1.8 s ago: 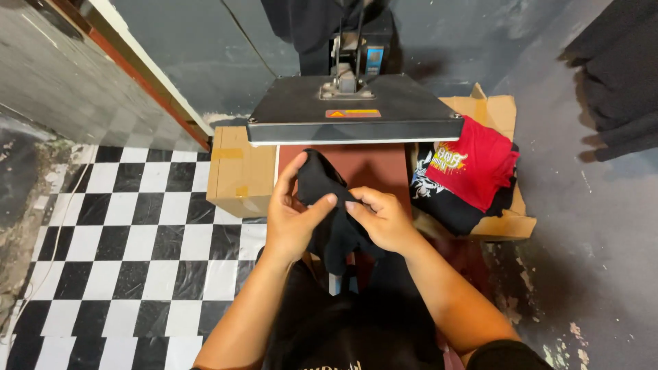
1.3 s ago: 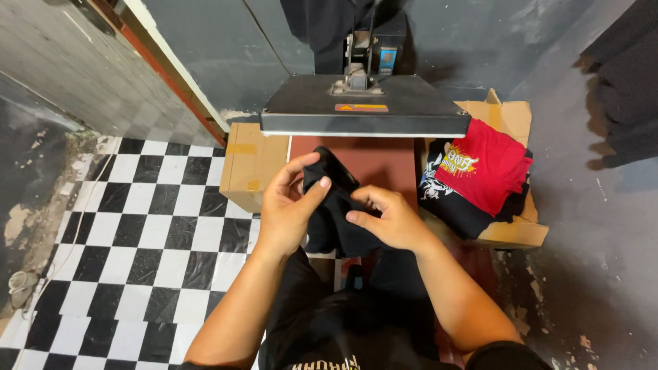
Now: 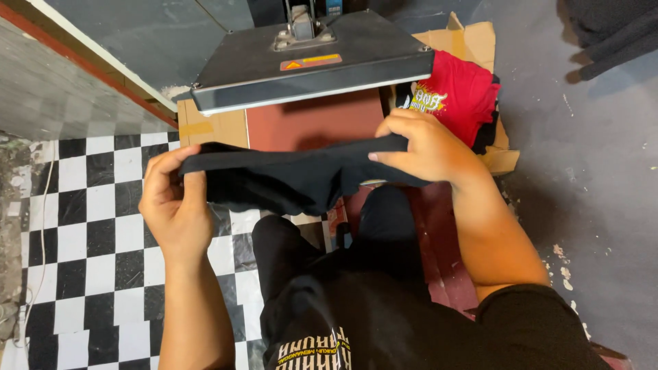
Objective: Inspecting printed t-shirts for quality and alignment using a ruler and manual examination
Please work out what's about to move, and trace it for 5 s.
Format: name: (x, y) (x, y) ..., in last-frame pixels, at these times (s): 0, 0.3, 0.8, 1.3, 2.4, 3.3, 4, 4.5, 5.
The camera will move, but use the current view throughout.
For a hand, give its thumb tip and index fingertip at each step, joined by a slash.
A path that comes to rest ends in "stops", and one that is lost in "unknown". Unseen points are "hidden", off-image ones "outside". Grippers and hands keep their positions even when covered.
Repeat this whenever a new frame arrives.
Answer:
black printed t-shirt: (306, 177) (303, 181) (295, 177) (331, 176) (336, 190) (317, 187) (294, 179) (310, 174) (320, 169)
left hand: (202, 163)/(199, 148) (202, 172)/(202, 158) (197, 168)/(194, 164) (327, 173)/(318, 147) (332, 182)/(319, 148) (290, 197)/(269, 169) (222, 175)/(218, 175) (234, 195)/(219, 190) (264, 172)/(257, 168)
right hand: (378, 157)/(377, 142) (383, 155)/(380, 128) (387, 142)/(380, 112) (327, 171)/(314, 142) (312, 169)/(311, 158) (341, 175)/(339, 163) (358, 162)/(360, 147) (376, 138)/(382, 132) (356, 130)/(357, 131)

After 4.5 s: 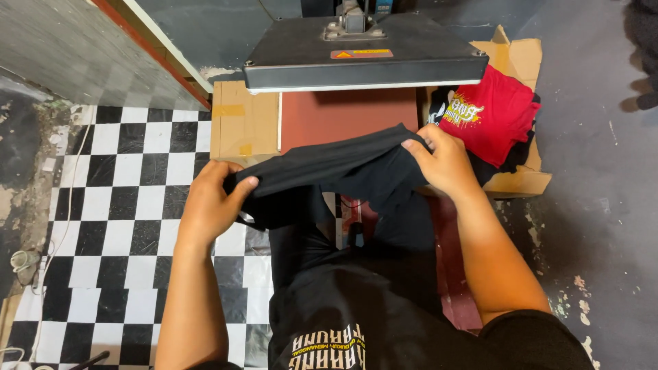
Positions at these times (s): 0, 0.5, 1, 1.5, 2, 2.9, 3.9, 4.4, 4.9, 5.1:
black printed t-shirt: (334, 173) (345, 169) (335, 168) (352, 186) (361, 195) (318, 157) (311, 162) (318, 171) (316, 175) (310, 168)
left hand: (258, 183)/(243, 176) (288, 164)/(283, 159) (344, 174)/(321, 134) (344, 187)/(328, 156) (351, 201)/(350, 190) (254, 139)/(253, 131) (272, 142)/(272, 134) (297, 153)/(299, 143) (266, 152)/(266, 142) (240, 147)/(237, 136)
right hand: (405, 146)/(412, 141) (387, 136)/(388, 136) (346, 183)/(350, 149) (372, 177)/(359, 158) (383, 185)/(362, 167) (392, 152)/(397, 159) (353, 184)/(349, 172) (345, 208)/(337, 204) (369, 200)/(376, 194) (385, 176)/(391, 174)

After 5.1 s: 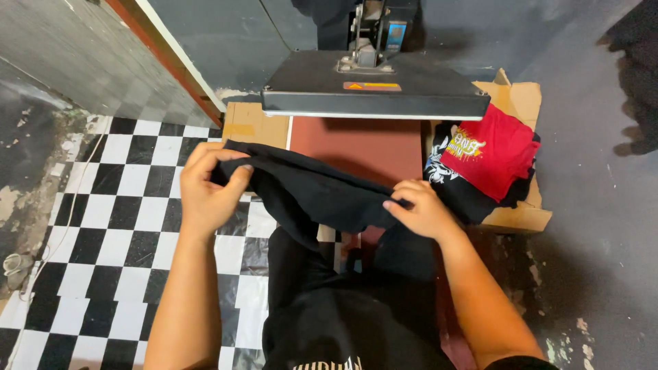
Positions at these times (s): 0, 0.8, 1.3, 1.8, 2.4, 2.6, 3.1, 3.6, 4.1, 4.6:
black printed t-shirt: (314, 193) (318, 206) (344, 162) (358, 176) (345, 172) (349, 174) (350, 183) (350, 183) (351, 188) (352, 195)
left hand: (248, 170)/(246, 159) (216, 203)/(210, 200) (247, 158)/(234, 139) (290, 177)/(283, 153) (269, 163)/(266, 144) (264, 165)/(260, 150) (266, 167)/(269, 149) (253, 161)/(260, 155) (264, 171)/(270, 156) (262, 179)/(275, 171)
right hand: (386, 205)/(391, 203) (420, 169)/(422, 166) (480, 136)/(479, 130) (461, 155)/(459, 147) (453, 153)/(453, 153) (452, 158)/(452, 157) (461, 171)/(461, 168) (464, 182)/(462, 177) (460, 192)/(459, 183) (463, 196)/(454, 188)

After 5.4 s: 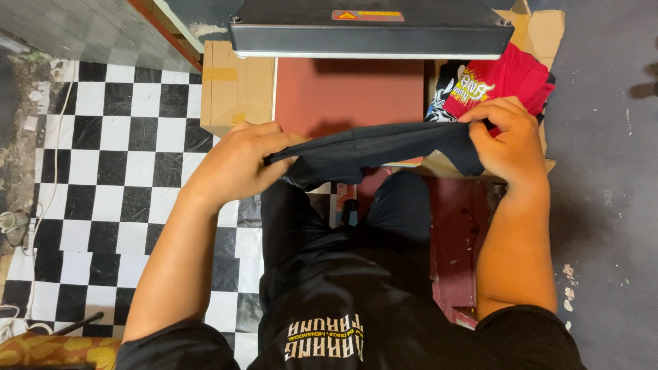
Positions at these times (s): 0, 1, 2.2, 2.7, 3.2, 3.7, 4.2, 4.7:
black printed t-shirt: (355, 151) (358, 147) (350, 164) (345, 167) (337, 151) (339, 141) (344, 142) (334, 157)
left hand: (287, 163)/(307, 145) (308, 145)/(300, 125) (350, 159)/(345, 150) (363, 156)/(345, 141) (342, 133)/(323, 118) (326, 135)/(302, 106) (320, 135)/(319, 121) (333, 141)/(337, 139)
right hand: (477, 127)/(465, 122) (473, 120)/(458, 122) (346, 128)/(337, 135) (342, 132)/(349, 114) (360, 163)/(365, 108) (381, 117)/(380, 102) (398, 103)/(399, 89) (361, 169)/(358, 141)

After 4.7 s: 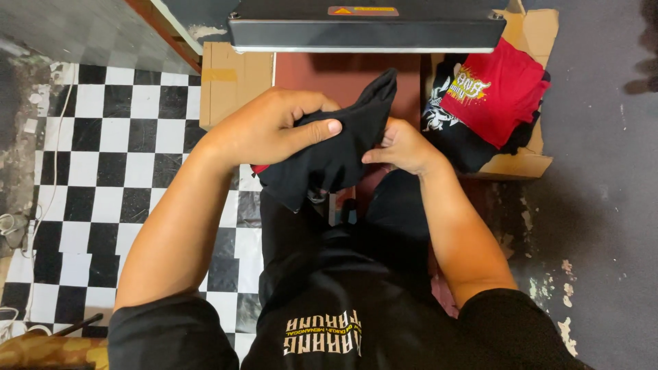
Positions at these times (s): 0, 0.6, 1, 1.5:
black printed t-shirt: (334, 149) (320, 131) (327, 156) (370, 161)
left hand: (332, 129)/(337, 128) (291, 100)/(298, 97) (283, 115)/(282, 113) (301, 157)/(304, 175)
right hand: (361, 163)/(358, 135) (364, 184)/(360, 163) (382, 176)/(373, 160) (389, 126)/(378, 118)

